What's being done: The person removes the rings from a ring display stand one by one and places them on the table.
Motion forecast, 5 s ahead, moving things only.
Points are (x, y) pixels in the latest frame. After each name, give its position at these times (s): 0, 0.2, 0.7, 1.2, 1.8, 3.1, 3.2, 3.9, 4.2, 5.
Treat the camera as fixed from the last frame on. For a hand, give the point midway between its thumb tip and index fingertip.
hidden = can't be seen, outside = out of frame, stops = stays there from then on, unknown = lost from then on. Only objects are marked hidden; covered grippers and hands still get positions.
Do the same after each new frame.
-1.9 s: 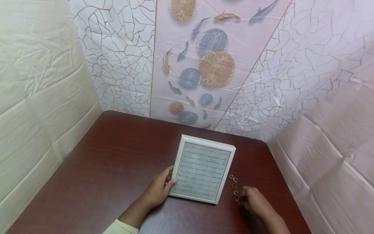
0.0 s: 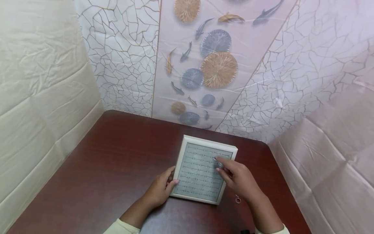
thin silver ring: (215, 159) (215, 159) (215, 160) (215, 159) (216, 159) (218, 162) (218, 162) (225, 163) (231, 162) (235, 160)
right hand: (219, 164) (217, 163) (218, 161) (219, 162) (219, 163) (220, 166) (220, 166) (229, 165) (235, 164) (239, 161)

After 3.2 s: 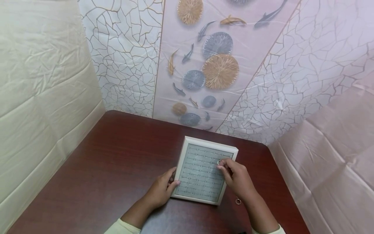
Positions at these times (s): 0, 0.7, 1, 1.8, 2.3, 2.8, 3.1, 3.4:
thin silver ring: (219, 163) (226, 164) (232, 162) (236, 160) (238, 162) (238, 162) (240, 164) hidden
right hand: (221, 166) (230, 165) (236, 164) (240, 162) (241, 165) stops

